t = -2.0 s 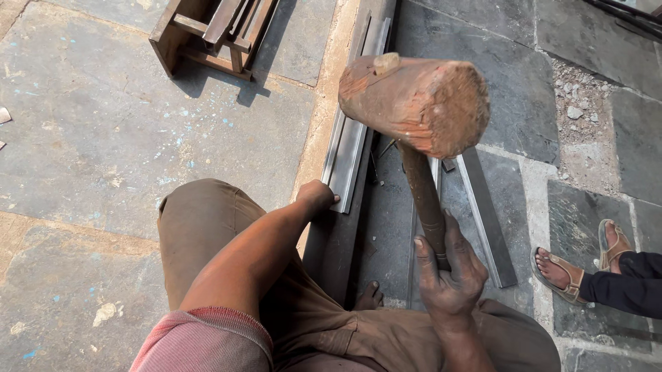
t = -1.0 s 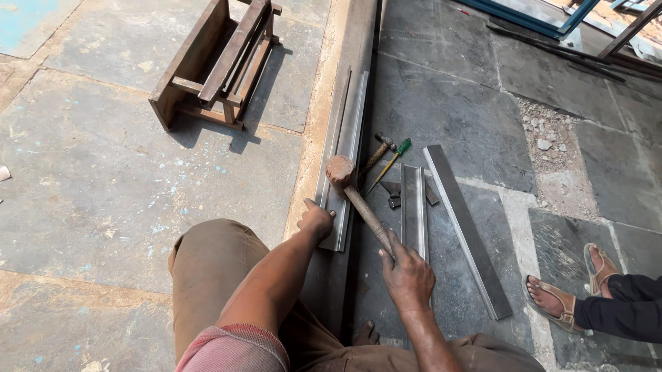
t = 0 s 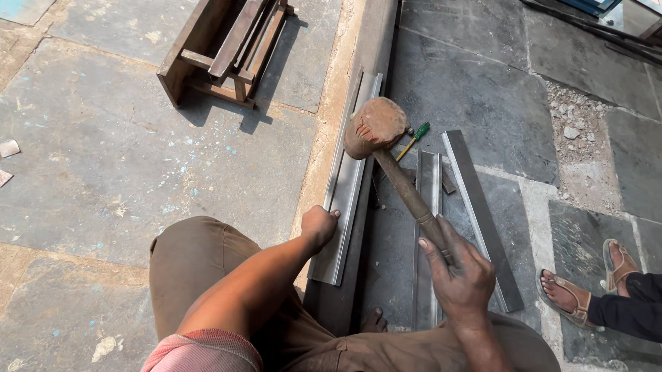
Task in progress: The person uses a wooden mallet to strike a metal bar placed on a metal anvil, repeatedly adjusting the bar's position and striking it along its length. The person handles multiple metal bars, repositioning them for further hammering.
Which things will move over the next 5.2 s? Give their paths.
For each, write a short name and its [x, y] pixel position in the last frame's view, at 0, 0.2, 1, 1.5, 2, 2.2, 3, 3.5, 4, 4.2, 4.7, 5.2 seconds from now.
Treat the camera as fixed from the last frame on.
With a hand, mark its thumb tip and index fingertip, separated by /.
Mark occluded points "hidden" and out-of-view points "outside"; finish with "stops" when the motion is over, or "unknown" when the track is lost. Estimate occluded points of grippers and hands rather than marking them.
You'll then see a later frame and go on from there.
wooden mallet: [383, 152] [447, 105] [466, 62] [360, 128] [432, 70] [371, 97] [383, 74] [430, 13] [406, 79] [429, 68] [387, 151] [476, 119]
long silver sheet-metal channel bar: [348, 181] [344, 180] [339, 190] [342, 188] [345, 183] [345, 183] [348, 169] [343, 175] [343, 179] [341, 183] [344, 194] [336, 184]
left hand: [338, 211]/[325, 218] [341, 193]/[323, 197] [339, 200]/[318, 196] [344, 176]/[329, 183] [344, 155]/[329, 164] [346, 157]/[331, 164] [351, 147]/[335, 157] [348, 148]/[334, 159] [349, 150]/[332, 160] [344, 176]/[328, 179] [341, 204]/[322, 197] [329, 188]/[339, 177]
right hand: [422, 241]/[440, 216] [453, 236]/[483, 208] [462, 195]/[492, 169] [403, 190]/[413, 167] [422, 139]/[448, 117] [402, 155]/[415, 134] [403, 130]/[417, 109] [432, 118]/[456, 100] [426, 161]/[443, 143] [448, 175]/[468, 155] [421, 223]/[434, 206] [473, 205]/[478, 202]

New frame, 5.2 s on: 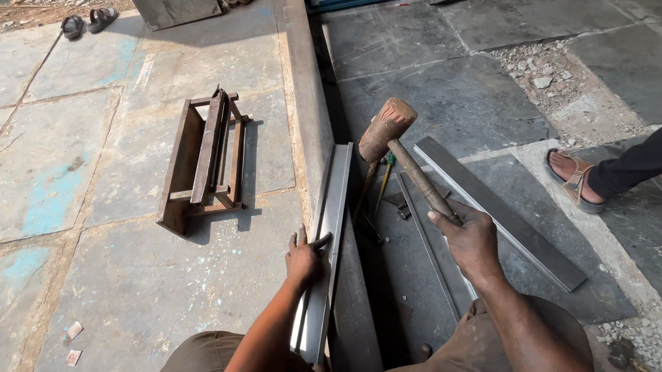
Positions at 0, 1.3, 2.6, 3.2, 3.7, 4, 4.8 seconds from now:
wooden mallet: [393, 143] [375, 168] [345, 265] [379, 264] [337, 273] [387, 284] [361, 249]
long silver sheet-metal channel bar: [327, 243] [351, 229] [349, 224] [360, 253] [357, 235] [358, 237] [351, 232]
left hand: [322, 250]/[327, 236] [355, 236]/[339, 220] [372, 319]/[359, 329] [370, 316]/[365, 328] [371, 314]/[360, 324] [370, 315]/[360, 326] [357, 282]/[340, 288]
right hand: [430, 215]/[437, 209] [412, 214]/[423, 212] [401, 308]/[395, 271] [409, 352]/[410, 303] [411, 336]/[408, 293] [413, 341]/[412, 305] [403, 293]/[404, 259]

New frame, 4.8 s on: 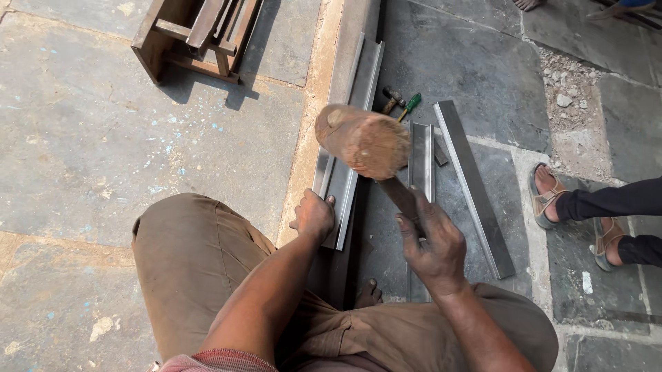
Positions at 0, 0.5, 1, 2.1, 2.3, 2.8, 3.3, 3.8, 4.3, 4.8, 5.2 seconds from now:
wooden mallet: [378, 163] [424, 120] [347, 149] [428, 2] outside [359, 15] [371, 32] outside outside [369, 19] outside
long silver sheet-metal channel bar: [349, 150] [334, 158] [334, 161] [337, 141] [336, 139] [342, 136] [342, 131] [341, 124] [343, 127] [341, 132] [340, 132]
left hand: [334, 199]/[314, 198] [323, 220]/[301, 219] [330, 183]/[315, 192] [335, 138]/[318, 146] [339, 122]/[322, 131] [340, 116]/[327, 129] [340, 115]/[328, 128] [342, 109]/[330, 124] [342, 109]/[330, 123] [342, 111]/[330, 125] [341, 114]/[329, 128]
right hand: [400, 218]/[419, 188] [433, 200]/[446, 178] [383, 202]/[396, 176] [420, 109]/[437, 82] [425, 95]/[460, 55] [395, 99]/[407, 73] [389, 93]/[399, 71] [414, 27]/outside [422, 41]/[437, 24] [388, 64]/[399, 44] [427, 64]/[440, 44]

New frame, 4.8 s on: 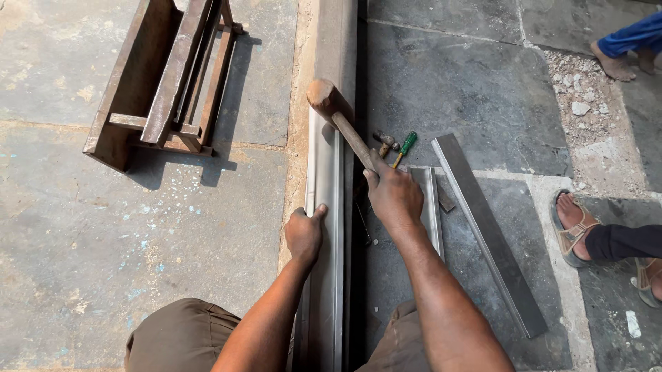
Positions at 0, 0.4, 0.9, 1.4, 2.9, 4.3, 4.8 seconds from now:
wooden mallet: [337, 117] [372, 72] [359, 166] [338, 239] [341, 326] [398, 307] [394, 303]
long silver sheet-metal channel bar: [326, 227] [325, 225] [325, 234] [330, 243] [326, 226] hidden [311, 211]
left hand: [323, 205]/[313, 218] [323, 207]/[313, 220] [329, 216]/[311, 226] [324, 295]/[307, 300] [324, 315]/[304, 321] unknown
right hand: [367, 166]/[377, 139] [410, 203]/[424, 170] [414, 268]/[423, 237] [403, 323]/[414, 284] outside [401, 352]/[402, 337] [398, 341]/[396, 325]

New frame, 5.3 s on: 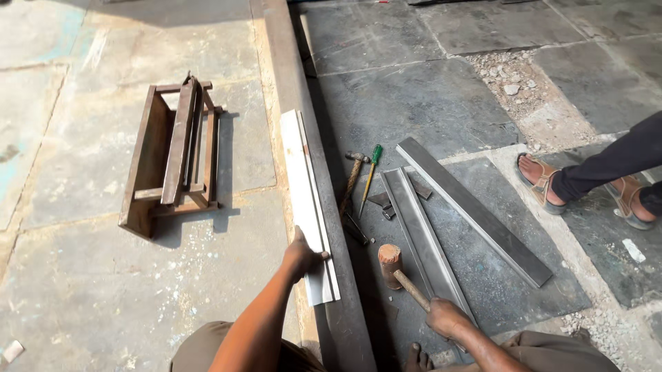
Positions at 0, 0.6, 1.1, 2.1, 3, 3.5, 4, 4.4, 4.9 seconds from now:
wooden mallet: [398, 275] [390, 214] [371, 253] [353, 226] [365, 205] [345, 225] [360, 227] [361, 205] [339, 202]
long silver sheet-metal channel bar: [307, 202] [304, 169] [307, 178] [308, 174] [312, 190] [314, 200] stops
left hand: [326, 255]/[297, 228] [312, 203]/[299, 218] [315, 199]/[302, 218] [315, 204]/[306, 223] [321, 228]/[310, 246] [323, 237]/[312, 255] [327, 233]/[300, 207] [329, 239]/[302, 206] [324, 241]/[298, 207]
right hand: [430, 313]/[434, 311] [391, 279]/[396, 277] [386, 307]/[394, 306] [373, 281]/[380, 258] [382, 277]/[392, 258] [369, 274]/[382, 254] [376, 293]/[391, 265] [376, 275]/[389, 244] [360, 264]/[371, 233]

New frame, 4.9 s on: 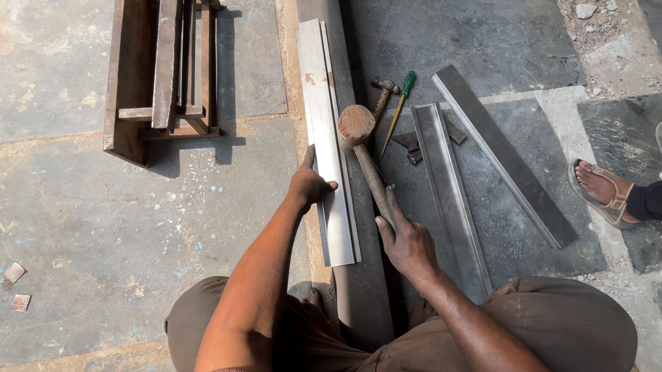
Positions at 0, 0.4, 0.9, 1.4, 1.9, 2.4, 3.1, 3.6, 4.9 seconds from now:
wooden mallet: [361, 147] [357, 115] [352, 78] [339, 75] [342, 23] [334, 12] outside outside [344, 65]
long silver sheet-metal channel bar: [326, 137] [323, 138] [320, 138] [319, 137] [318, 135] [320, 133] stops
left hand: [337, 186]/[309, 144] [334, 186]/[304, 144] [331, 186]/[303, 145] [332, 183]/[302, 141] [331, 181]/[303, 141] [331, 175]/[302, 136] [330, 171]/[302, 133] [330, 169]/[302, 132] [334, 165]/[302, 131]
right hand: [379, 221]/[396, 187] [369, 194]/[386, 163] [359, 161]/[378, 129] [350, 149]/[368, 119] [346, 110]/[366, 81] [340, 91]/[358, 62] [332, 51]/[351, 21] [325, 43]/[344, 16] [364, 127]/[375, 98]

